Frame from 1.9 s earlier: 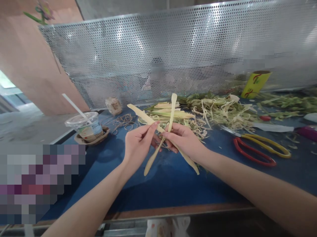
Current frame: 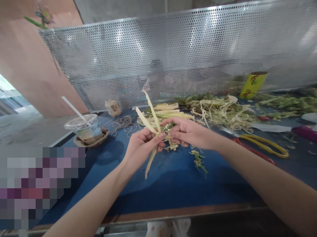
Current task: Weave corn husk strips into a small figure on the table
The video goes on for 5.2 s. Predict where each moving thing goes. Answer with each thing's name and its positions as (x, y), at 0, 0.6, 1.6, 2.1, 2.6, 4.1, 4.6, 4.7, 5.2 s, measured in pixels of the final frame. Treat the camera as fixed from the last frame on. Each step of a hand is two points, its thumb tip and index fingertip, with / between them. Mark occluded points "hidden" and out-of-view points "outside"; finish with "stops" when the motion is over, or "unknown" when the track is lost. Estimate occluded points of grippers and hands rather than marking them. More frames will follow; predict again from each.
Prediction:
woven corn husk strips: (160, 134) (160, 137) (166, 134) (166, 131) (164, 131) (166, 136) (156, 135) (157, 133) (160, 133)
left hand: (167, 135)/(165, 136) (159, 128)/(161, 121) (172, 144)/(162, 121) (173, 143)/(166, 124) (165, 133)/(161, 128) (168, 136)/(169, 139) (160, 130)/(166, 135) (162, 132)/(167, 134) (163, 133)/(163, 127)
right hand: (168, 133)/(160, 126) (163, 140)/(153, 133) (161, 133)/(164, 133) (163, 129)/(167, 131) (168, 125)/(167, 124) (167, 127)/(168, 131) (167, 150)/(159, 156) (167, 147)/(159, 149) (167, 131)/(164, 132)

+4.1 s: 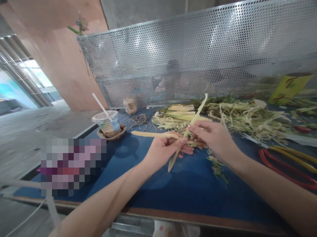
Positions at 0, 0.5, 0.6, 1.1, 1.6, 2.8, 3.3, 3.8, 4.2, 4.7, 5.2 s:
woven corn husk strips: (185, 137) (175, 134) (176, 133) (179, 133) (181, 134) (175, 132) (174, 132) (177, 135) stops
left hand: (188, 137)/(188, 140) (180, 130)/(186, 136) (182, 132)/(186, 135) (182, 133)/(181, 127) (185, 137)/(184, 135) (175, 131)/(175, 129) (175, 132)/(177, 132) (181, 136)/(180, 138) (183, 139)/(181, 141) (184, 136)/(183, 136) (181, 137)/(179, 135)
right hand: (187, 127)/(187, 131) (186, 151)/(177, 155) (185, 148)/(177, 149) (187, 132)/(183, 132) (186, 133)/(192, 134) (190, 132)/(199, 121) (199, 130)/(180, 129) (195, 143)/(180, 141) (183, 149)/(178, 147) (182, 133)/(184, 134) (186, 132)/(187, 129)

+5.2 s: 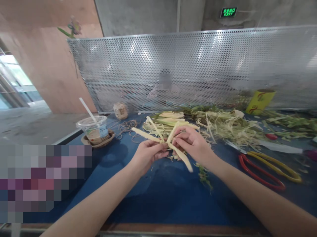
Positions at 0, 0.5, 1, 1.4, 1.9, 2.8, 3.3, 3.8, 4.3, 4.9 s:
woven corn husk strips: (167, 144) (167, 141) (171, 143) (173, 144) (171, 145) (170, 140) (176, 149) (177, 150) (176, 151) (171, 151)
left hand: (170, 144)/(168, 143) (173, 146)/(172, 145) (176, 148)/(178, 147) (177, 149)/(178, 147) (175, 146)/(177, 150) (174, 145)/(169, 146) (177, 152)/(177, 154) (176, 150)/(175, 156) (176, 149)/(174, 156) (174, 146)/(174, 152)
right hand: (174, 139)/(175, 137) (175, 144)/(166, 142) (175, 141)/(167, 139) (174, 139)/(178, 124) (176, 141)/(172, 131) (178, 142)/(167, 141) (173, 145)/(178, 145) (177, 135)/(179, 138) (184, 137)/(173, 135) (176, 151)/(172, 150)

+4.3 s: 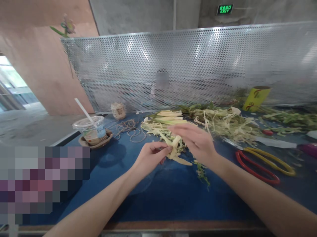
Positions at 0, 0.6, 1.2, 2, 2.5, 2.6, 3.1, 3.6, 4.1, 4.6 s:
woven corn husk strips: (173, 149) (168, 150) (169, 150) (173, 154) (172, 143) (172, 142) (174, 142) (172, 137) (171, 137) (169, 138)
left hand: (173, 147)/(171, 155) (171, 145)/(172, 150) (169, 155)/(174, 148) (172, 162)/(173, 160) (168, 149)/(170, 144) (168, 149)/(170, 144) (170, 147)/(168, 139) (170, 153)/(164, 136) (166, 150)/(166, 133) (152, 128)/(152, 129)
right hand: (181, 136)/(170, 134) (173, 149)/(169, 149) (176, 151)/(171, 153) (179, 155)/(167, 158) (174, 144)/(176, 121) (172, 149)/(175, 135) (167, 156)/(175, 149) (171, 148)/(168, 139) (172, 147)/(169, 142) (171, 148)/(169, 144)

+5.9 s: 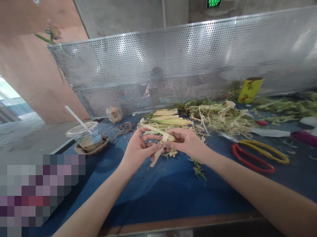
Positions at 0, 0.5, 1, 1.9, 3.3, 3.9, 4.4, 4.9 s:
woven corn husk strips: (166, 138) (165, 138) (166, 143) (165, 146) (162, 145) (168, 141) (166, 146) (159, 145)
left hand: (163, 143)/(150, 130) (167, 143)/(165, 140) (162, 140)/(165, 156) (165, 143)/(163, 148) (154, 137)/(158, 132) (167, 150)/(159, 129) (171, 154)/(173, 153) (167, 147)/(164, 144)
right hand: (164, 145)/(162, 140) (166, 141)/(164, 135) (163, 151)/(157, 136) (171, 140)/(173, 143) (159, 152)/(157, 149) (163, 147)/(165, 141) (163, 153)/(163, 131) (168, 150)/(161, 132)

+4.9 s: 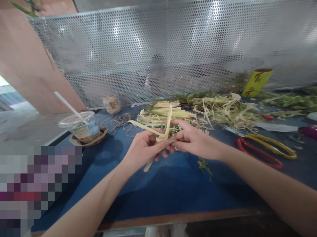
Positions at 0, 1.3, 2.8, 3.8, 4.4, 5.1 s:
woven corn husk strips: (163, 138) (176, 135) (169, 135) (170, 142) (164, 136) (172, 136)
left hand: (172, 140)/(168, 136) (173, 142)/(165, 132) (171, 133)/(171, 139) (177, 139)/(174, 145) (168, 134)/(165, 148) (172, 140)/(162, 133)
right hand: (173, 143)/(165, 124) (170, 140)/(169, 136) (169, 131)/(157, 133) (172, 131)/(166, 131) (179, 140)/(164, 127) (172, 143)/(162, 129)

